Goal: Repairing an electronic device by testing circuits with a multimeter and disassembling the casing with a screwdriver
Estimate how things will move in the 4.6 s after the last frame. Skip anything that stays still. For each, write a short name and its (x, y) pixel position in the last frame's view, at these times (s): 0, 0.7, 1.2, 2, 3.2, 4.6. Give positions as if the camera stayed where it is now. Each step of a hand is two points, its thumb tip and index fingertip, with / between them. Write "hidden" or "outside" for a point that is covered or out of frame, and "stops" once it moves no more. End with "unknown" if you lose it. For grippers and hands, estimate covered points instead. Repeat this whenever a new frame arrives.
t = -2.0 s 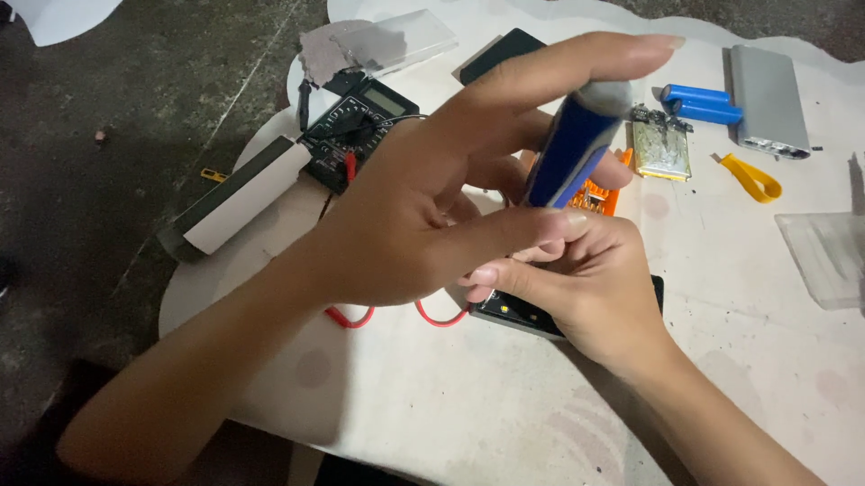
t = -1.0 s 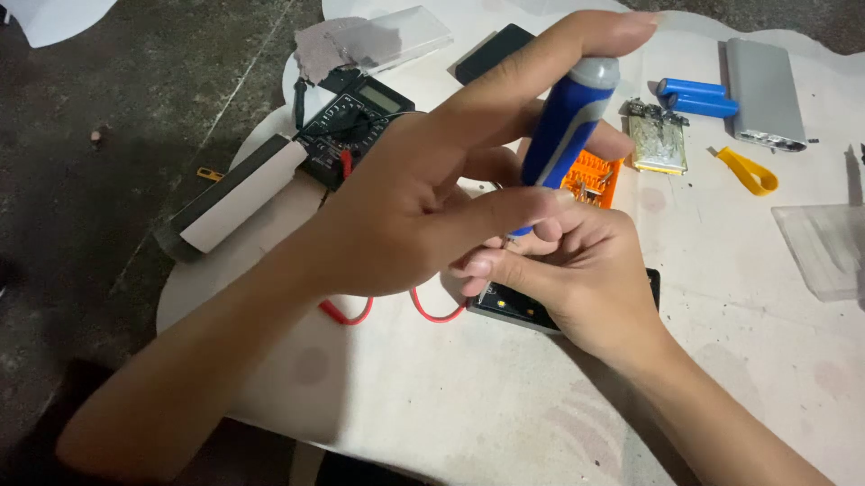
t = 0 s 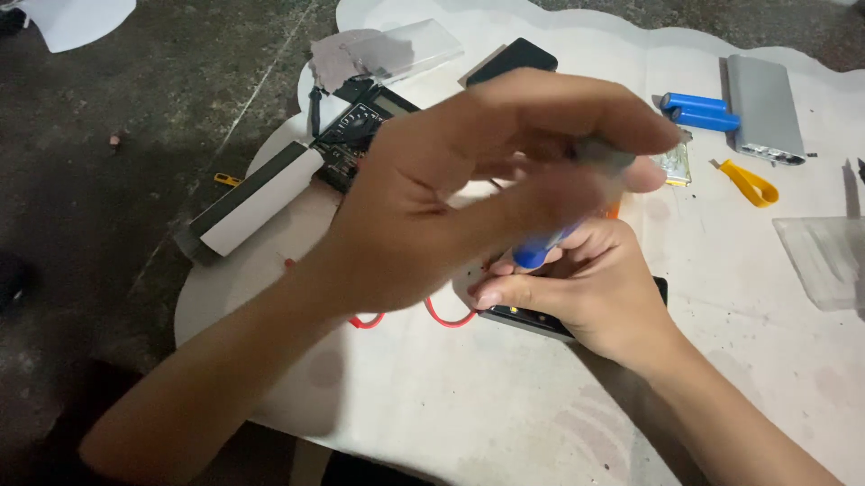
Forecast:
blue and grey screwdriver: (551, 238) (547, 230) (581, 193) (559, 246) (581, 195) (577, 188)
left hand: (597, 180)/(635, 131) (590, 175)/(642, 115) (599, 178)/(687, 136) (591, 188)/(657, 153) (633, 218)/(690, 173) (540, 270)/(555, 169)
right hand: (481, 301)/(509, 290) (476, 300)/(498, 291) (480, 295)/(510, 291) (469, 299)/(505, 295) (466, 287)/(522, 220) (570, 207)/(531, 175)

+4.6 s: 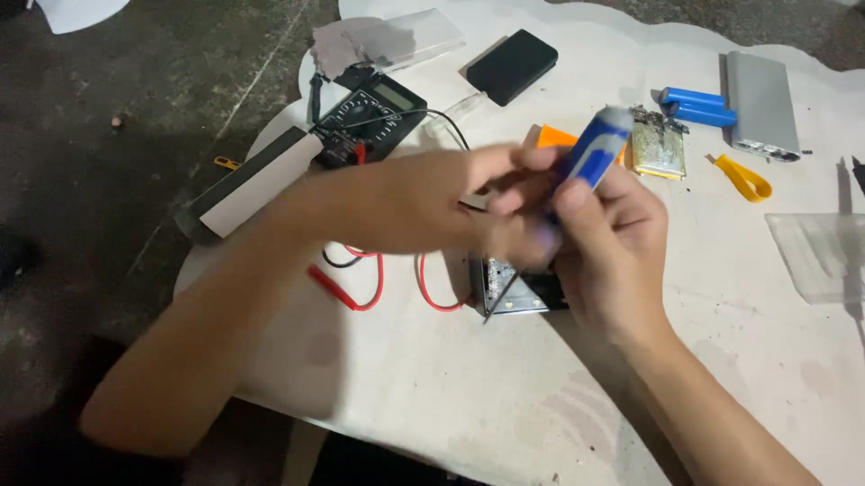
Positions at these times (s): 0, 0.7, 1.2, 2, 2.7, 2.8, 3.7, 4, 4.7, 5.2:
blue and grey screwdriver: (578, 173) (679, 149) (660, 157) (608, 154) (614, 156) (610, 158) (621, 155) (621, 160) (612, 226) (618, 231)
black power bank with exposed circuit board: (541, 289) (579, 303) (585, 297) (565, 292) (565, 293) (566, 293) (569, 290) (569, 291) (596, 315) (598, 308)
left hand: (540, 251)/(557, 157) (517, 329)/(572, 245) (522, 345)/(582, 237) (547, 299)/(494, 288) (546, 297)/(503, 293) (543, 299)/(505, 297) (546, 284)/(531, 295) (547, 288)/(512, 287) (543, 294)/(540, 303) (536, 298)/(544, 301)
right hand: (571, 190)/(534, 160) (736, 97)/(639, 94) (693, 119)/(641, 116) (616, 170)/(568, 125) (616, 176)/(576, 127) (607, 178)/(576, 128) (609, 183)/(579, 123) (597, 189)/(577, 134) (541, 301)/(597, 219) (565, 288)/(566, 248)

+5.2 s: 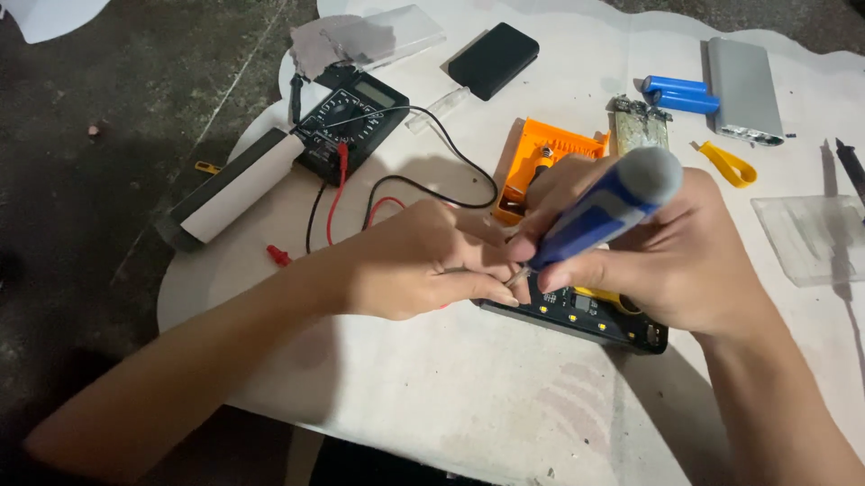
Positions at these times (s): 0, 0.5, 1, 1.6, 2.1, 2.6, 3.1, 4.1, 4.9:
blue and grey screwdriver: (584, 224) (566, 233) (562, 176) (584, 183) (583, 171) (600, 188) (592, 179) (584, 160) (589, 163)
left hand: (512, 294)/(521, 298) (506, 297)/(511, 303) (510, 288)/(511, 262) (511, 296)/(512, 271) (511, 281)/(502, 277) (508, 297)/(508, 284) (510, 292)/(516, 277) (526, 282)/(506, 268) (517, 293)/(518, 268)
right hand: (534, 284)/(534, 244) (501, 304)/(554, 250) (546, 239)/(506, 200) (515, 268)/(524, 245) (573, 231)/(523, 189) (542, 268)/(549, 222) (518, 271)/(530, 205) (514, 251)/(555, 196) (533, 245)/(557, 192)

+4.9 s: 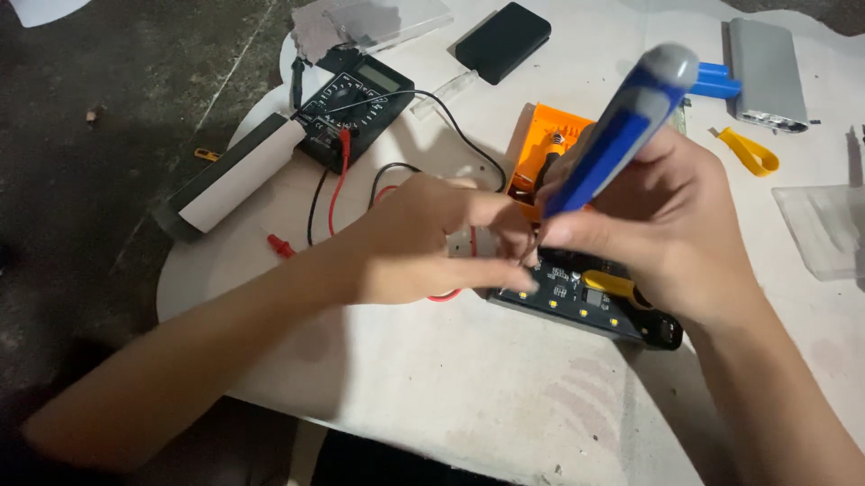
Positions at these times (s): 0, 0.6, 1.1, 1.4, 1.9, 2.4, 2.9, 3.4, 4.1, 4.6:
blue and grey screwdriver: (604, 151) (692, 74) (722, 79) (756, 75) (741, 88) (750, 84) (752, 85) (760, 79) (676, 122) (685, 120)
orange screwdriver bit case: (547, 154) (547, 154) (547, 154) (547, 154) (547, 154) (547, 154) (547, 154) (547, 154) (586, 153) (592, 140)
left hand: (525, 288)/(526, 262) (506, 303)/(515, 272) (507, 321)/(523, 270) (515, 321)/(522, 277) (506, 121)/(518, 128) (519, 91)/(505, 110) (531, 116)/(532, 123) (522, 82)/(519, 104) (514, 188)/(538, 106) (539, 136)/(566, 75)
right hand: (542, 237)/(569, 182) (675, 76)/(679, 113) (713, 76)/(703, 90) (707, 70)/(702, 73) (707, 80)/(686, 97) (711, 80)/(693, 95) (719, 77)/(696, 85) (721, 73)/(698, 86) (646, 123)/(634, 129) (654, 122)/(636, 136)

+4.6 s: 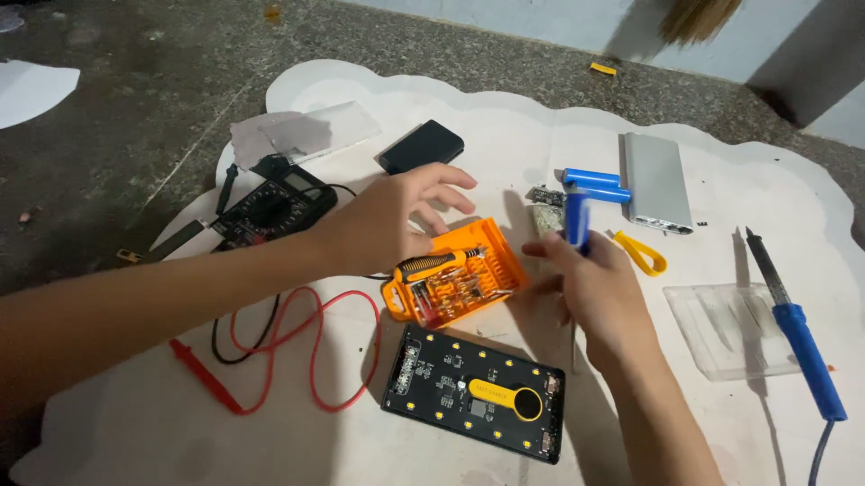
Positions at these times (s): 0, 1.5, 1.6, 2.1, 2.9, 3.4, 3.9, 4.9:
blue and grey screwdriver: (577, 232) (569, 227) (577, 227) (578, 227) (589, 229) (632, 226) (665, 222) (635, 241)
left hand: (447, 245)/(470, 191) (473, 259)/(471, 243) (472, 258)/(472, 243) (469, 259)/(471, 249) (468, 248)/(471, 243) (474, 247)/(487, 255) (477, 247)/(488, 256) (464, 315)/(462, 316)
right hand: (550, 233)/(539, 243) (523, 226)/(526, 235) (530, 222)/(530, 233) (530, 222)/(529, 243) (541, 218)/(543, 238) (584, 207)/(573, 229) (625, 194)/(602, 227) (574, 249)/(577, 271)

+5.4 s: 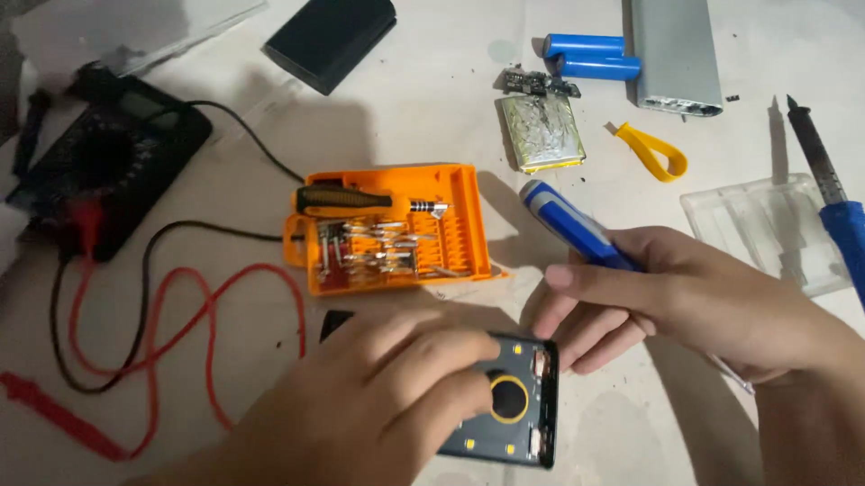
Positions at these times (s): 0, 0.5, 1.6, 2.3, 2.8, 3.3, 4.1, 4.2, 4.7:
blue and grey screwdriver: (595, 246) (582, 249) (603, 254) (595, 256) (598, 250) (559, 291) (579, 253) stops
black power bank with exposed circuit board: (493, 398) (483, 392) (479, 360) (479, 360) (479, 360) (462, 355) (447, 335) stops
left hand: (484, 418)/(484, 389) (453, 423)/(462, 407) (472, 265)/(466, 288) (478, 279)/(484, 290) (456, 248)/(450, 259) (407, 396)/(377, 329) (413, 266)/(440, 284) (412, 270)/(431, 286) (457, 293)/(465, 253)
right hand: (547, 273)/(533, 328) (527, 287)/(520, 333) (506, 303)/(588, 300) (500, 301)/(581, 303) (510, 300)/(583, 307) (497, 315)/(562, 311) (493, 319)/(557, 285) (518, 335)/(579, 302) (516, 322)/(579, 294)

